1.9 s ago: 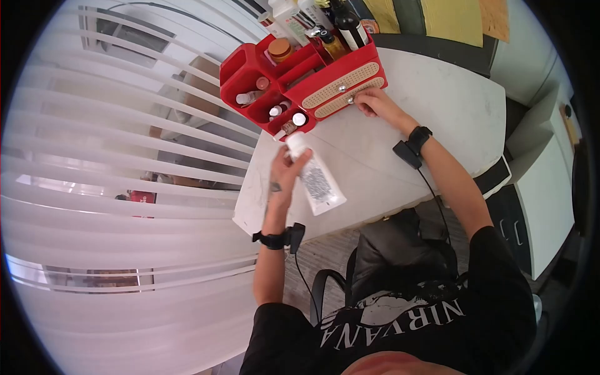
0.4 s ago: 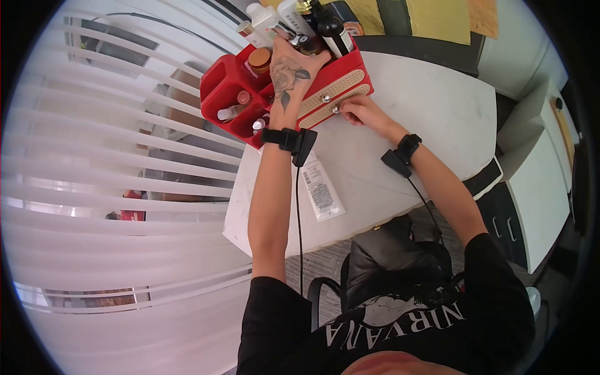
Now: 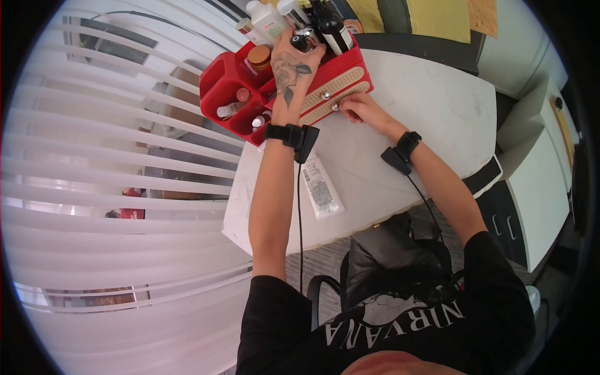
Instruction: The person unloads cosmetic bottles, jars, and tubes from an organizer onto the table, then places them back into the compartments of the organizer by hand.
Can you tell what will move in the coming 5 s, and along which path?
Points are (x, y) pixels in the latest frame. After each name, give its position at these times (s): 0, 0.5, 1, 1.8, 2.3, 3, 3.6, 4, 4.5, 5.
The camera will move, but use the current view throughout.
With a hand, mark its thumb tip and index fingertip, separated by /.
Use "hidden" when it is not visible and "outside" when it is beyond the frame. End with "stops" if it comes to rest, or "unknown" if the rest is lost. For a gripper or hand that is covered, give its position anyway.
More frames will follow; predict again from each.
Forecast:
shiny silver bottle: (296, 19) (267, 28) (272, 175) (297, 178) stops
small amber bottle with gray label and black cap: (300, 43) (269, 48) (260, 191) (284, 179) stops
navy bottle with gold pump: (315, 13) (315, 13) (315, 13) (315, 13) (313, 12) (291, 23) (335, 157) (326, 159) (317, 167) (316, 170)
dark spray bottle with white label: (336, 33) (336, 33) (336, 33) (336, 33) (332, 31) (312, 35) (356, 159) (345, 159) (332, 177) (320, 181)
left hand: (322, 44)/(298, 32) (277, 21)/(264, 25) (275, 173)/(267, 175) (282, 164)/(278, 169) (270, 155)/(277, 161) (270, 160)/(276, 162) (271, 160)/(278, 162) (270, 160)/(278, 162) (270, 159)/(276, 160) (257, 154)/(250, 148)
right hand: (342, 106)/(349, 115) (343, 107)/(350, 116) (341, 108)/(348, 117) (343, 99)/(357, 111) (302, 35)/outside (278, 26)/(297, 8) (321, 149)/(328, 143) (319, 152)/(326, 149) (316, 160)/(304, 143) (221, 127)/(212, 119)

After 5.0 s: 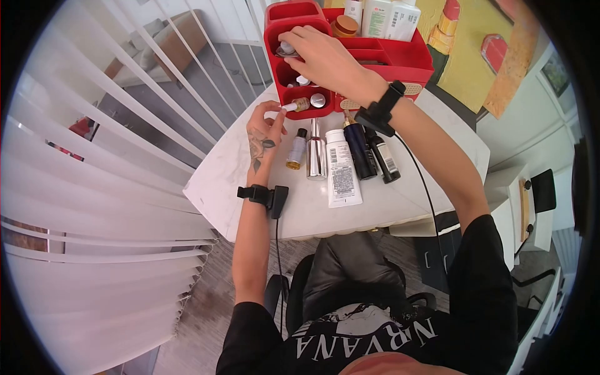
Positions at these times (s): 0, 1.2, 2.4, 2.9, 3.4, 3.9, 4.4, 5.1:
small yellow dropper bottle: (299, 105) (286, 112) (282, 124) (287, 127) stops
small clear glass bottle: (287, 49) (399, 120) hidden hidden (402, 115) stops
pale pink bottle with silver cap: (304, 80) (304, 80) (313, 75) (394, 121) (394, 137) hidden hidden hidden
left hand: (286, 111)/(277, 102) (278, 107)/(273, 104) (271, 109)/(275, 109) (272, 110)/(277, 114) stops
right hand: (291, 56)/(287, 42) (406, 122)/(406, 105) (320, 80)/(319, 67) (397, 125)/(400, 113) (401, 146)/(402, 135) (344, 124)/(342, 110) (302, 92)/(296, 88) (309, 93)/(306, 89)

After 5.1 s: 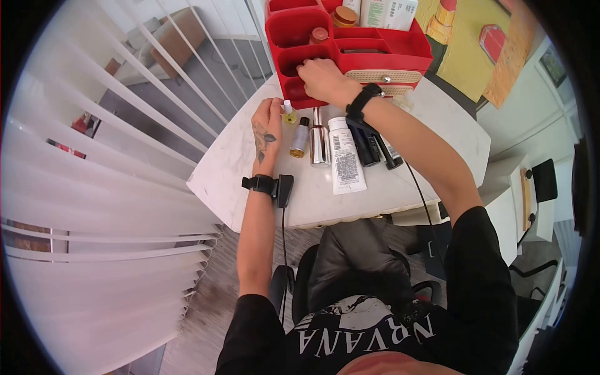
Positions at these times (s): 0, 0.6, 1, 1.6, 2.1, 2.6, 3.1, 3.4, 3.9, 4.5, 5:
right hand: (310, 82)/(307, 78) (304, 87)/(303, 80) (303, 87)/(303, 82) (303, 91)/(302, 81) (302, 90)/(304, 79) (306, 97)/(307, 88) (312, 97)/(309, 87) (311, 98)/(311, 87) (313, 98)/(311, 85) (298, 76)/(290, 61) (319, 39)/(319, 35)

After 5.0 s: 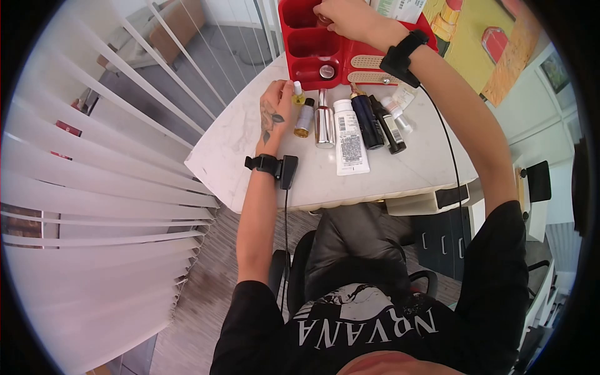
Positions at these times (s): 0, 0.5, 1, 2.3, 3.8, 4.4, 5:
coral cylindrical tube: (324, 20) (436, 57) (420, 126) stops
large white bottle with black print: (410, 10) (410, 10) (410, 10) (468, 32) (433, 91) stops
translucent white bottle with green label: (385, 7) (385, 7) (385, 7) (385, 7) outside (463, 115) (458, 116)
left hand: (289, 82)/(290, 87) (288, 82)/(291, 87) (289, 83)/(291, 90) (291, 84)/(293, 90) (286, 84)/(288, 86) (278, 90)/(279, 83) (275, 89)/(277, 84)
right hand: (332, 23)/(332, 20) (454, 71)/(456, 64) (438, 116)/(443, 114) (472, 26)/(482, 23) outside (457, 115)/(465, 102) (485, 123)/(489, 101)

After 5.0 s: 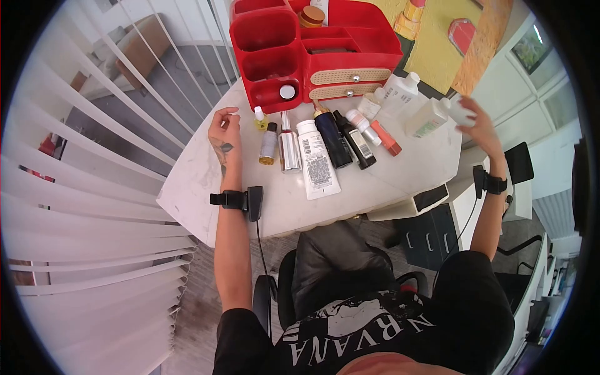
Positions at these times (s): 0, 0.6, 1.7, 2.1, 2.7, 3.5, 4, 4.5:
amber jar with orange lid: (312, 17) (313, 16) (310, 15) outside (438, 64) (405, 165) (400, 155) (398, 146)
slim white tube with metallic cap: (320, 6) outside outside outside (466, 54) (421, 150) (422, 143) (413, 130)
right hand: (459, 122)/(461, 99) (311, 15)/outside (305, 13)/outside outside (450, 72)/(450, 47) (400, 175)/(424, 150) (398, 163)/(423, 134) (389, 148)/(414, 121)

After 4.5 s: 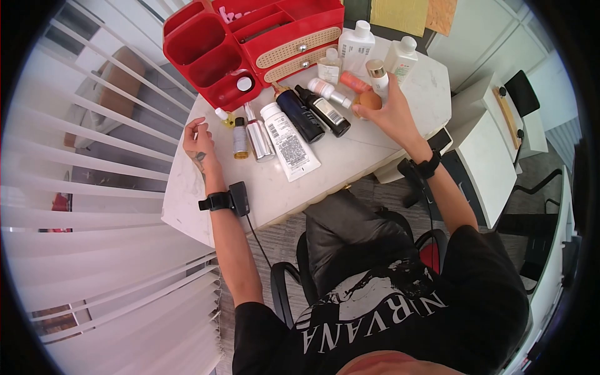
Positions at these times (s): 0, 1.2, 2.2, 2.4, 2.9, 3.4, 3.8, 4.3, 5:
slim white tube with metallic cap: (379, 81) (398, 93) (400, 107) stops
right hand: (356, 108)/(378, 71) (393, 102)/(398, 77) (328, 61)/(320, 43) (269, 40)/(262, 25) (268, 38)/(264, 25) (271, 36)/(262, 25) (276, 36)/(262, 24) (273, 36)/(263, 22) (268, 34)/(259, 21)

